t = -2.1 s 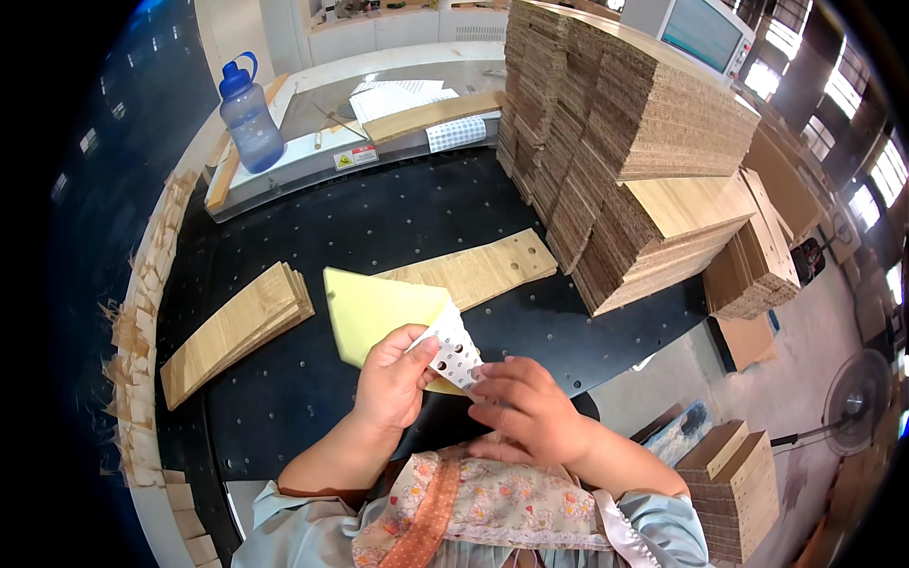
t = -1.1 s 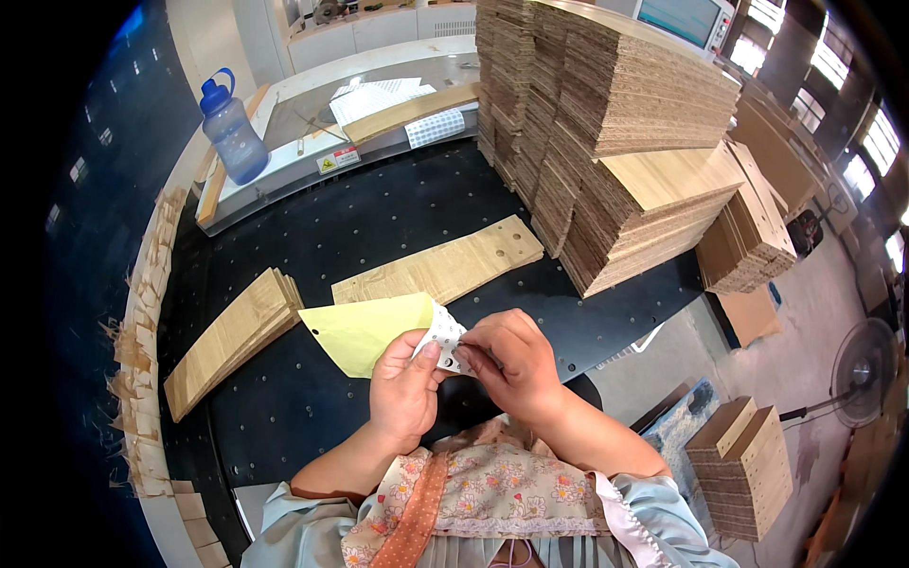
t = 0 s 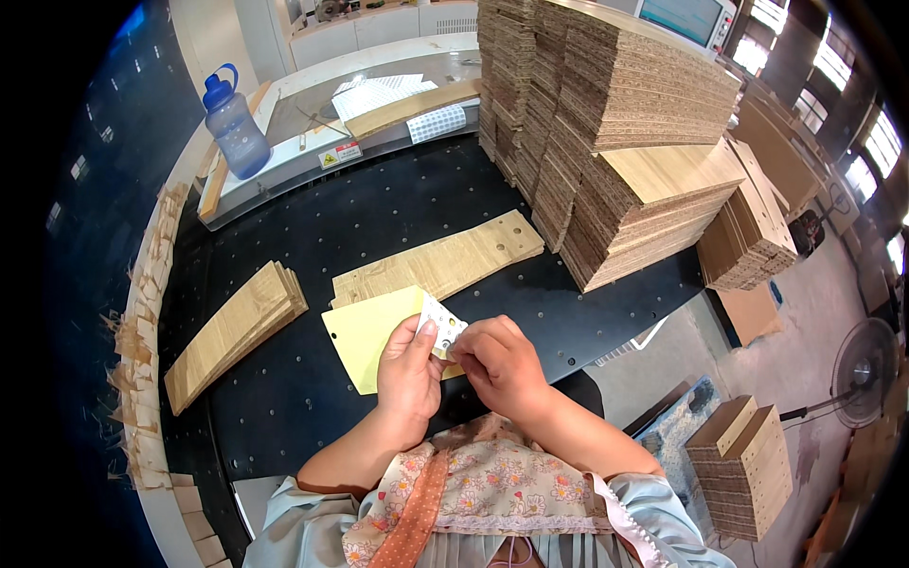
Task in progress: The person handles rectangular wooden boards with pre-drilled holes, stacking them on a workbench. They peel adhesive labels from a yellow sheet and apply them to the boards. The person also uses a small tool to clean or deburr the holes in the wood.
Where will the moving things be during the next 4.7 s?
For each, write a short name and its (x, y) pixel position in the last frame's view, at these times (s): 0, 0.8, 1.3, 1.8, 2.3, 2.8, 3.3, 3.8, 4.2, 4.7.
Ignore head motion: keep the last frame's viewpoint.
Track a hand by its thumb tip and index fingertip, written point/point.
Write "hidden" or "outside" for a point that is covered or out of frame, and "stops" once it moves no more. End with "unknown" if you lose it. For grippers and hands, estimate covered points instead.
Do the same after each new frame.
white sticker sheet with yellow backing: (388, 329) (378, 325) (396, 321) (403, 313) (412, 319) (438, 294) (443, 298) (464, 291) (495, 272) (477, 280)
wooden board with drilled holes: (440, 261) (440, 261) (440, 261) (440, 261) (440, 261) (440, 261) (440, 261) (404, 280) (421, 267) (386, 258)
left hand: (427, 323)/(434, 316) (435, 337)/(433, 328) (440, 336)/(438, 325) (439, 331)/(438, 325) (446, 344)/(446, 327) (427, 351)/(435, 308) (399, 368)/(399, 364) (387, 337)/(379, 274) (349, 336)/(341, 287) (320, 353)/(298, 309)
right hand: (466, 356)/(464, 350) (459, 352)/(464, 346) (462, 346)/(465, 341) (470, 340)/(470, 335) (488, 327)/(491, 325) (500, 334)/(503, 330) (488, 343)/(490, 342) (512, 336)/(514, 336) (533, 318)/(535, 316) (511, 317)/(514, 314)

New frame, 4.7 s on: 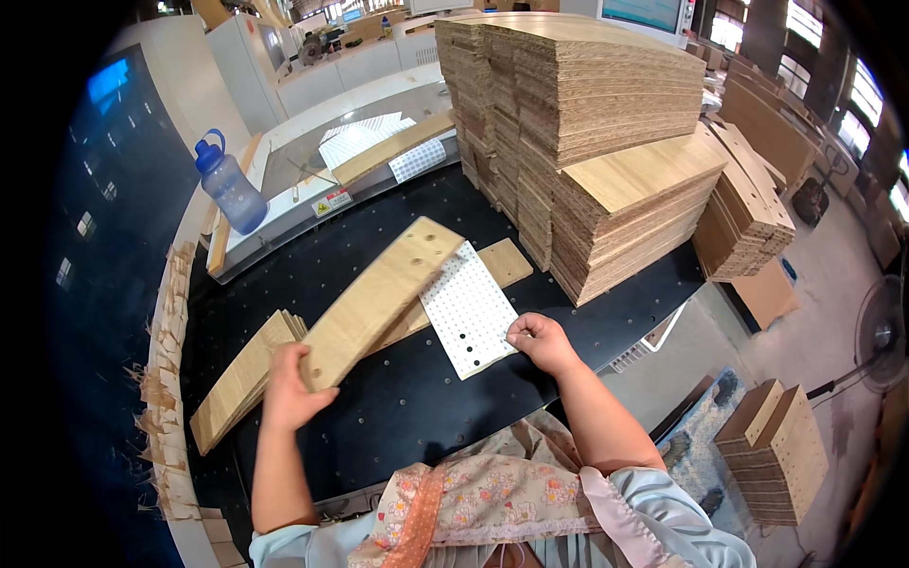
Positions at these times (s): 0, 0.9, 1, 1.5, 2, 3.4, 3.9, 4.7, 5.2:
white sticker sheet with yellow backing: (467, 310) (472, 290) stops
wooden board with drilled holes: (378, 300) (420, 314) stops
small round sticker: hidden (523, 374) (521, 377) (519, 384) (517, 382) (517, 411) stops
left hand: (331, 391)/(306, 353) (508, 395)/(509, 378) (514, 393)/(514, 379) (504, 382)/(508, 384) (504, 379)/(509, 383) (508, 402)/(505, 408) (508, 413)/(503, 415) (503, 414)/(499, 418) unknown
right hand: (510, 339)/(513, 336) (530, 376)/(533, 373) (530, 379)/(533, 376) (527, 384)/(526, 382) (522, 384)/(522, 384) (526, 419)/(525, 414) (528, 424)/(530, 418) (523, 424)/(524, 419) (520, 420)/(521, 415)

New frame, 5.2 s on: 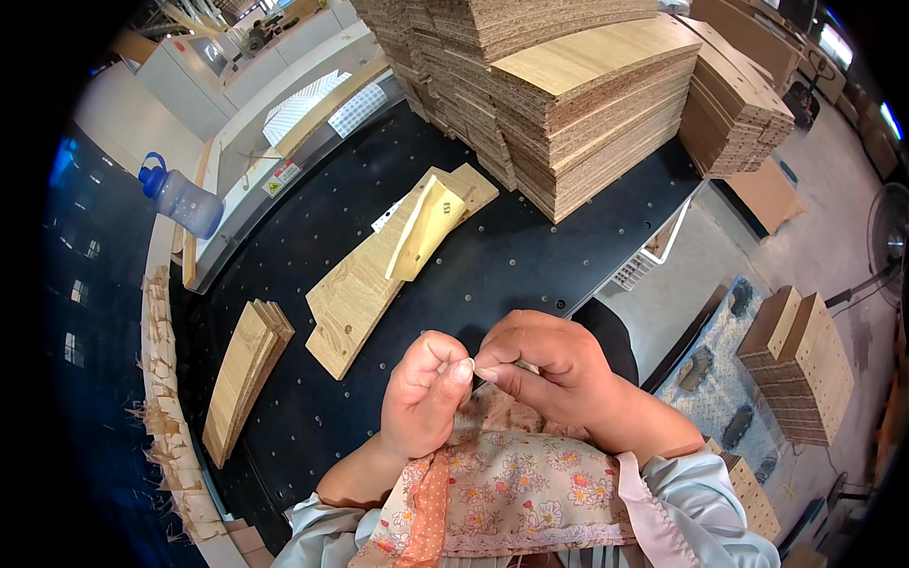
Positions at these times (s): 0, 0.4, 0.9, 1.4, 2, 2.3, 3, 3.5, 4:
small round sticker: (472, 365) (471, 364) (470, 363) (469, 363) (467, 358) (466, 353) (453, 356) (449, 368) (452, 371)
right hand: (485, 374)/(484, 368) (486, 372)/(485, 366) (484, 370)/(485, 365) (484, 372)/(482, 365) (481, 366)/(483, 358) (483, 359)/(482, 353) (467, 363)/(466, 356) (464, 374)/(464, 370) (468, 379)/(467, 373)

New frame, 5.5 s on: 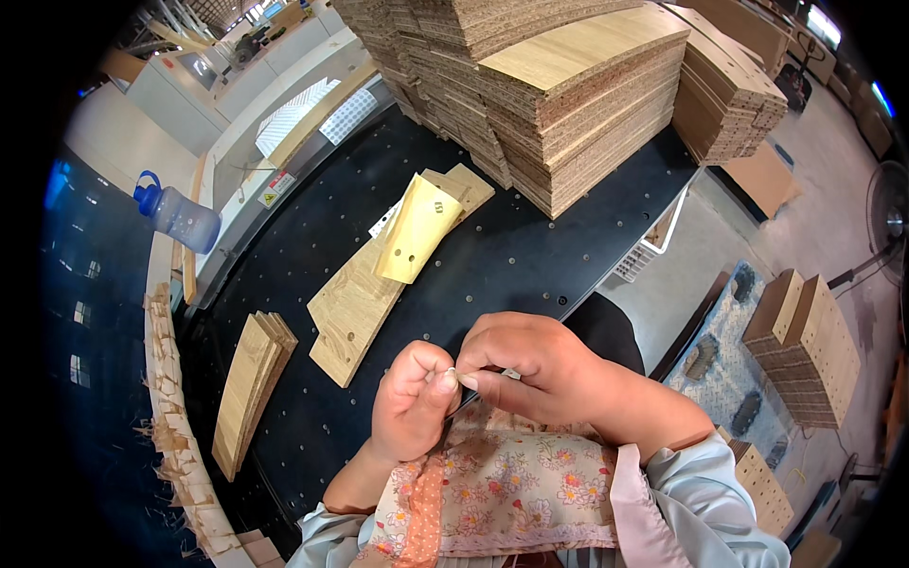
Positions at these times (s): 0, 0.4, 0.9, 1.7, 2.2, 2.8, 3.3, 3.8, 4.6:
small round sticker: (454, 373) (451, 377) (451, 372) (461, 367) (462, 373) (454, 370) (454, 365) (454, 372) (468, 360)
left hand: (448, 373)/(447, 378) (439, 371)/(441, 379) (443, 369)/(441, 375) (453, 368)/(450, 372) (449, 369)/(451, 375) (444, 368)/(444, 373) (440, 363)/(444, 369) (444, 372)/(444, 374) (463, 366)/(462, 351)
right hand: (473, 382)/(465, 375) (469, 386)/(461, 378) (467, 380)/(462, 371) (479, 374)/(482, 368) (478, 379)/(473, 370) (469, 376)/(467, 369) (469, 368)/(465, 365) (469, 377)/(467, 370) (487, 368)/(483, 359)

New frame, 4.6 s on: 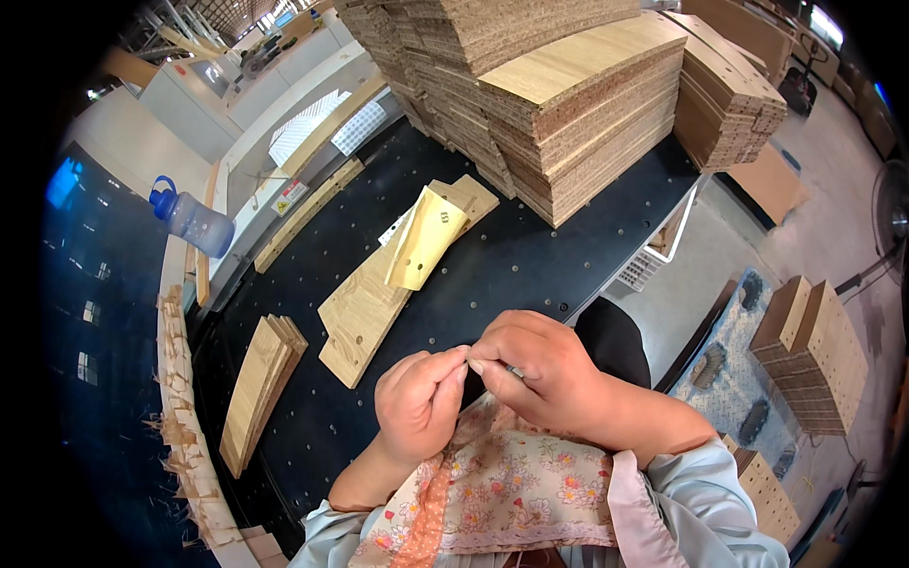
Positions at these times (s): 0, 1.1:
small round sticker: (467, 359) (578, 307)
left hand: (463, 366)/(462, 351) (569, 307)/(573, 311)
right hand: (485, 367)/(480, 358) (611, 328)/(601, 318)

